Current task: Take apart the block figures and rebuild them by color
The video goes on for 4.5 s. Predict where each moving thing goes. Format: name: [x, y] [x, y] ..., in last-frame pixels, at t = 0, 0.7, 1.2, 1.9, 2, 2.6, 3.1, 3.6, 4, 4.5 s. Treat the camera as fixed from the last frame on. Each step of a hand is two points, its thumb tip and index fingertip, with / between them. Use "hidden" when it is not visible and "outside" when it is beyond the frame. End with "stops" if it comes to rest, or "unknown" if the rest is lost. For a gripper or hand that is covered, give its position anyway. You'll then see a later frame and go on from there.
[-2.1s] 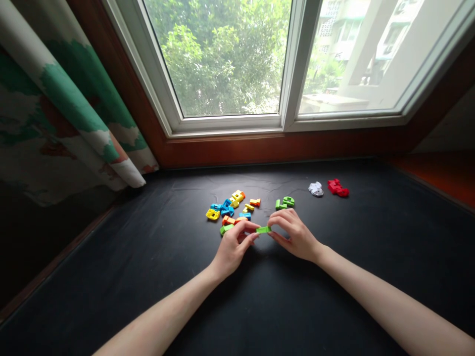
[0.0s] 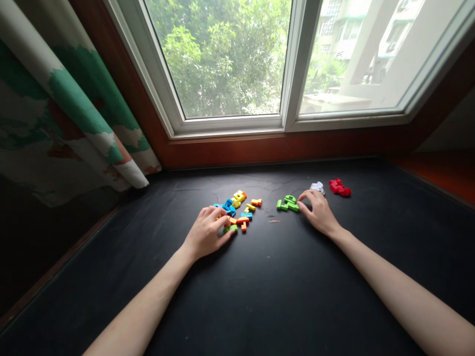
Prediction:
green block piece: [232, 228] [259, 230] [271, 228] [272, 224] [272, 224] [271, 224] [273, 225] [292, 205] [286, 216] [290, 218]
left hand: [232, 228]/[227, 228] [257, 232]/[257, 229] [271, 231]/[270, 230] [271, 229]/[269, 222] [270, 228]/[268, 223] [269, 228]/[269, 224] [269, 228]/[271, 227] [267, 229]/[271, 223] [271, 237]/[280, 233] [286, 233]/[292, 219]
right hand: [299, 202]/[299, 202] [280, 222]/[278, 222] [278, 229]/[277, 227] [279, 226]/[278, 224] [279, 226]/[278, 225] [280, 225]/[278, 224] [278, 227]/[279, 226] [294, 207]/[296, 205] [296, 203]/[294, 203] [296, 201]/[294, 201]

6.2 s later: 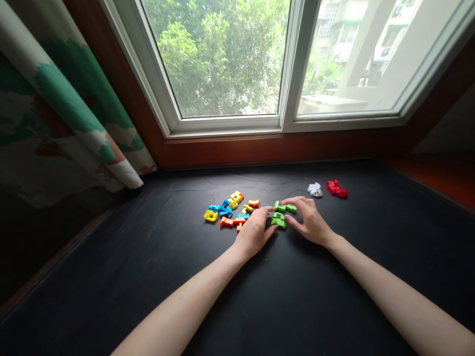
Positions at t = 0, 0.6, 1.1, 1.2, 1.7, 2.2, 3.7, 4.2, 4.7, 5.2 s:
green block piece: [290, 209] [291, 207] [285, 206] [283, 210] [281, 209] [280, 222] stops
green block piece: [278, 222] [278, 223] [276, 221] [276, 221] [277, 227] [276, 226] [275, 227] [274, 233] stops
green T-shaped block: [279, 207] [279, 207] [279, 206] [277, 207] [278, 206] [278, 206] [276, 215] stops
left hand: [274, 226]/[275, 212] [276, 226]/[280, 216] [275, 224]/[278, 214] [272, 222]/[277, 212] [266, 226]/[276, 212] [270, 226]/[277, 211] [276, 231]/[277, 224] [274, 239]/[271, 228] [270, 238]/[272, 232] [271, 238]/[272, 233]
right hand: [288, 214]/[283, 206] [294, 209]/[292, 208] [290, 208]/[288, 206] [288, 213]/[287, 210] [283, 228]/[285, 226] [283, 227]/[283, 218] [292, 201]/[289, 202] [284, 221]/[276, 206] [287, 227]/[275, 209] [287, 228]/[275, 211]

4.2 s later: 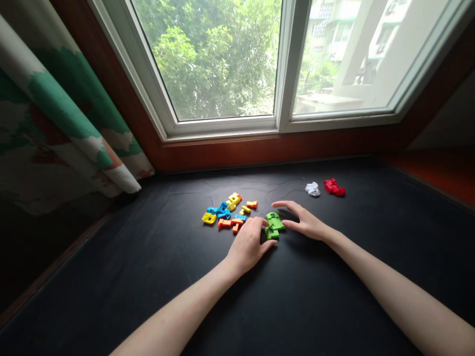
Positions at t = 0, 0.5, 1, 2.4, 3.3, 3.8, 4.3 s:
green block piece: [278, 225] [279, 225] [280, 225] [281, 226] [352, 214] hidden hidden
green block piece: [272, 234] [273, 233] [275, 232] [275, 233] [346, 219] hidden hidden
green T-shaped block: [272, 217] [272, 217] [272, 217] [271, 219] [341, 208] hidden hidden
left hand: [272, 240]/[270, 229] [268, 239]/[270, 233] [270, 239]/[270, 234] [257, 229]/[265, 223] stops
right hand: [282, 222]/[274, 207] [285, 227]/[272, 209] [285, 228]/[273, 212] [280, 235]/[269, 214] [352, 221]/[338, 206] unknown

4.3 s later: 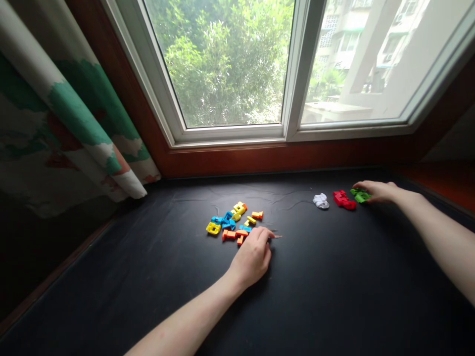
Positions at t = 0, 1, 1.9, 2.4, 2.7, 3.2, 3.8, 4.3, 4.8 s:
blue block piece: [246, 228] [246, 228] [249, 232] [250, 232] [252, 230] [253, 231] [253, 231] [254, 232] [254, 245]
blue block piece: [216, 220] [216, 220] [216, 220] [216, 220] [218, 221] [221, 223] [218, 223] [230, 225] hidden
left hand: [265, 246]/[276, 242] [247, 242]/[251, 232] [242, 242]/[244, 226] [242, 241]/[242, 226] [224, 228]/[227, 214] [224, 227]/[227, 219] [222, 224]/[222, 217] [233, 229]/[234, 219] [254, 253]/[258, 235]

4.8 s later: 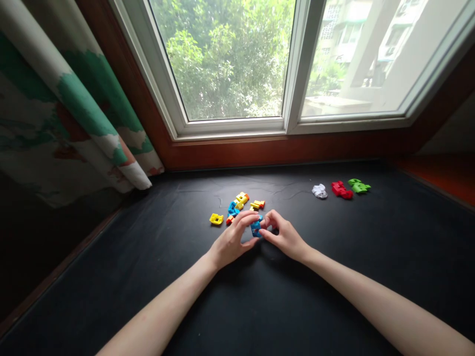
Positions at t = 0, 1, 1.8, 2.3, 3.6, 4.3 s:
blue block piece: [257, 228] [279, 212] [275, 213] stops
left hand: [257, 236]/[260, 219] [259, 237]/[264, 222] [240, 217]/[243, 208] [235, 216]/[237, 207] [235, 215]/[233, 215] [236, 218]/[235, 214]
right hand: [260, 231]/[267, 227] [281, 208]/[283, 209] [279, 215]/[276, 213] stops

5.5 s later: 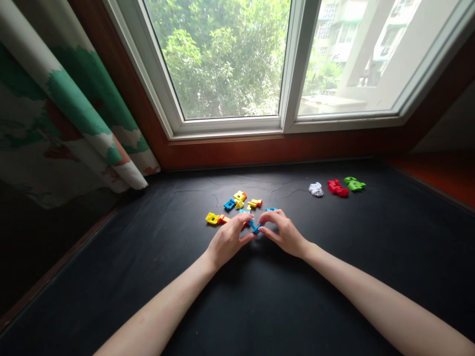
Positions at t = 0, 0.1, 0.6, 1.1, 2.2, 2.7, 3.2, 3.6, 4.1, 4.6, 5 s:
blue T-shaped block: [254, 227] [254, 227] [257, 226] [260, 225] [275, 219] [276, 216] [277, 217] [277, 216] [282, 214] stops
blue square block: [230, 204] [230, 204] [230, 204] [230, 204] [230, 204] [230, 204] [230, 204] [230, 204] [231, 204] [230, 209] [244, 208]
left hand: [255, 234]/[254, 220] [256, 235]/[254, 220] [251, 227]/[252, 223] [253, 230]/[253, 223] [251, 226]/[255, 226] [251, 226]/[255, 226] [251, 227]/[255, 226] [249, 224]/[252, 222] [230, 212]/[232, 206] [228, 212]/[228, 211] [239, 215]/[239, 211]
right hand: [261, 228]/[259, 225] [261, 227]/[260, 225] [263, 223]/[261, 219] [263, 231]/[261, 221] [279, 224]/[282, 217] [279, 221]/[276, 206] [277, 222]/[272, 209] [280, 219]/[276, 209] [287, 215]/[279, 209] [292, 218]/[279, 205] [287, 214]/[278, 205]

